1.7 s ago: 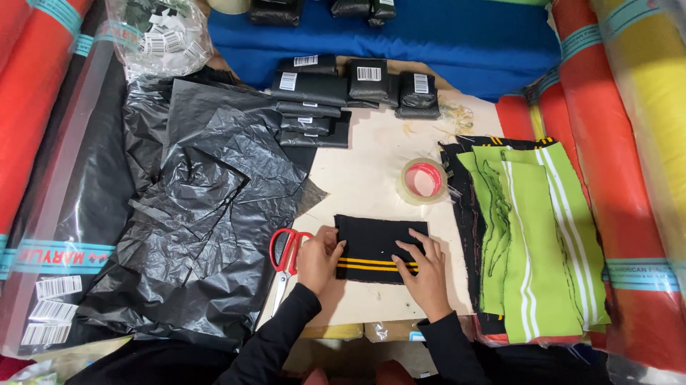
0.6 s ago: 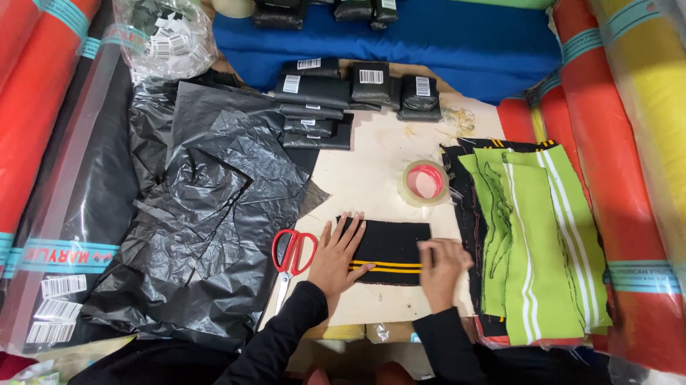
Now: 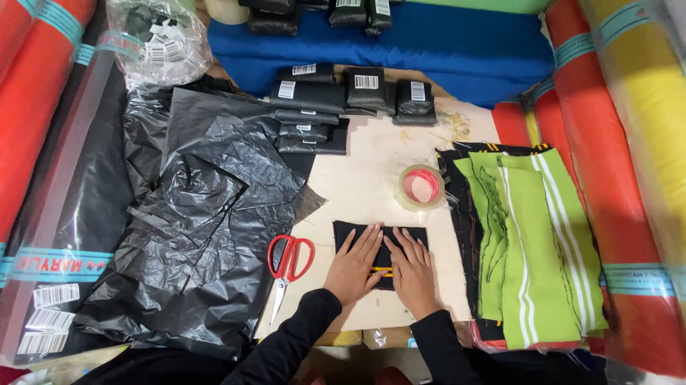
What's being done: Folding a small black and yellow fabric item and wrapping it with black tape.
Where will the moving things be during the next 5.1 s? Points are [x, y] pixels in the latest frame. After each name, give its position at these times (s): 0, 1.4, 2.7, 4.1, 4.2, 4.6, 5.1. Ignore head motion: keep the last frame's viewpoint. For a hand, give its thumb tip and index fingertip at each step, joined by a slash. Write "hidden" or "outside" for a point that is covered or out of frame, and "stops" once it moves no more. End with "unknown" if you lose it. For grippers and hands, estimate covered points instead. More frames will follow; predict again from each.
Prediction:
black fabric with yellow stripes: [381, 256] [368, 252] [367, 252] [350, 250] [351, 250] [358, 246] [367, 239]
left hand: [386, 270]/[382, 232] [371, 244]/[368, 237] [374, 253]/[374, 235] [345, 240]/[341, 220] [345, 243]/[343, 221] [354, 243]/[326, 213] [355, 238]/[364, 234]
right hand: [394, 256]/[384, 238] [376, 283]/[369, 268] [386, 291]/[383, 253] [348, 275]/[349, 242] [353, 261]/[347, 241] [359, 254]/[369, 227] [366, 227]/[371, 206]

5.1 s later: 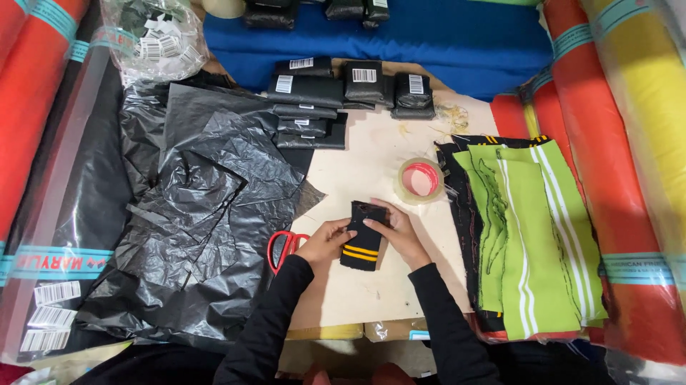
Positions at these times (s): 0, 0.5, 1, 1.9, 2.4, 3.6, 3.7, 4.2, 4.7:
left hand: [354, 235]/[363, 230] [355, 228]/[355, 223] [351, 231]/[358, 219] [356, 223]/[359, 207] [351, 221]/[355, 211] [371, 242]/[366, 225] [372, 237]/[363, 225] [364, 240]/[358, 231] [348, 222]/[332, 208]
right hand: [365, 223]/[369, 202] [364, 237]/[363, 221] [369, 231]/[368, 222] [382, 230]/[380, 220] [368, 241]/[377, 210] [374, 235]/[370, 226] [376, 236]/[373, 231] [368, 241]/[372, 235] [369, 243]/[370, 215]

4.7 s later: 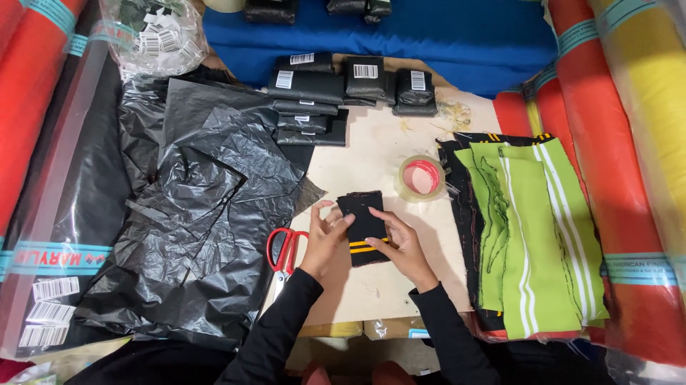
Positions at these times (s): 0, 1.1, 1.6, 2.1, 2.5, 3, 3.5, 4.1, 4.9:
black fabric with yellow stripes: [364, 228] [364, 238] [357, 242] [357, 238] [357, 242] [368, 240] [367, 247] [365, 253] [364, 239]
left hand: [349, 220]/[333, 206] [342, 232]/[344, 226] [351, 232]/[355, 231] [336, 235]/[335, 232] [330, 237]/[324, 234] [330, 257]/[344, 225] [344, 239]/[351, 218] [350, 229]/[353, 226] [350, 264]/[348, 263]
right hand: [370, 242]/[372, 213] [375, 240]/[380, 221] [370, 238]/[368, 236] [373, 240]/[386, 214] [394, 247]/[398, 238] [401, 248]/[399, 220] [396, 242]/[395, 229] [390, 242]/[391, 246] [386, 261]/[377, 260]

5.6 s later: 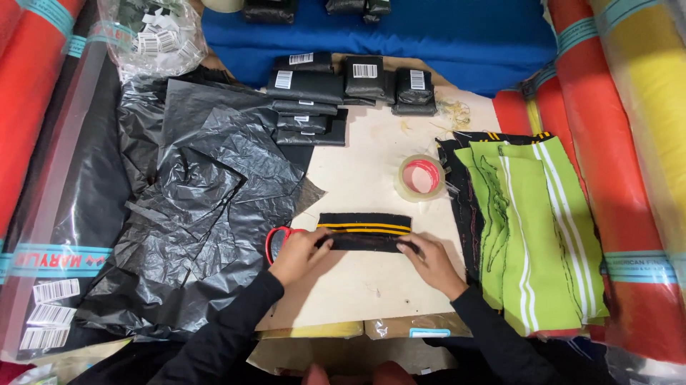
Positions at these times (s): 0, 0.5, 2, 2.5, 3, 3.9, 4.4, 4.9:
black fabric with yellow stripes: [364, 232] [368, 226] [365, 228] [364, 230] [337, 225] [334, 230] [334, 232] [347, 241]
left hand: [328, 246]/[330, 238] [344, 206]/[338, 204] [360, 232]/[360, 203] [370, 236]/[357, 202] [365, 245]/[359, 231] [320, 235]/[321, 227] [323, 235]/[315, 212] [336, 256]/[326, 233]
right hand: [404, 248]/[399, 242] [399, 218]/[397, 220] [383, 233]/[388, 207] [395, 226]/[411, 221] [333, 216]/[344, 205] [341, 209]/[336, 209] [329, 236]/[331, 210] [346, 256]/[360, 233]

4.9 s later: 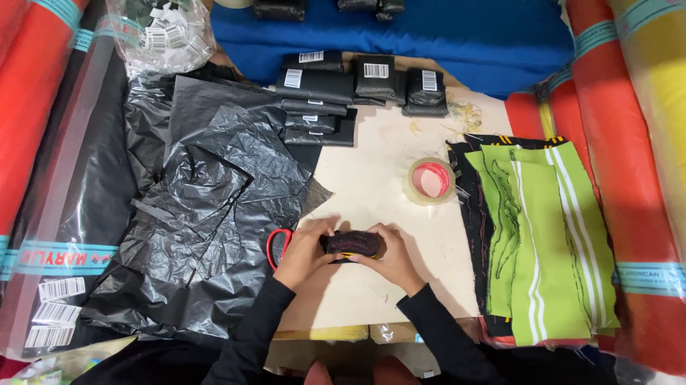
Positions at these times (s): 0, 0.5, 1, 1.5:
black fabric with yellow stripes: [353, 245] [367, 244] stops
left hand: [342, 260]/[333, 237] [360, 253]/[356, 226] [352, 249]/[355, 235] [362, 237]/[360, 225]
right hand: [351, 260]/[366, 237] [375, 254]/[369, 233] [353, 254]/[363, 228] [375, 225]/[373, 238]

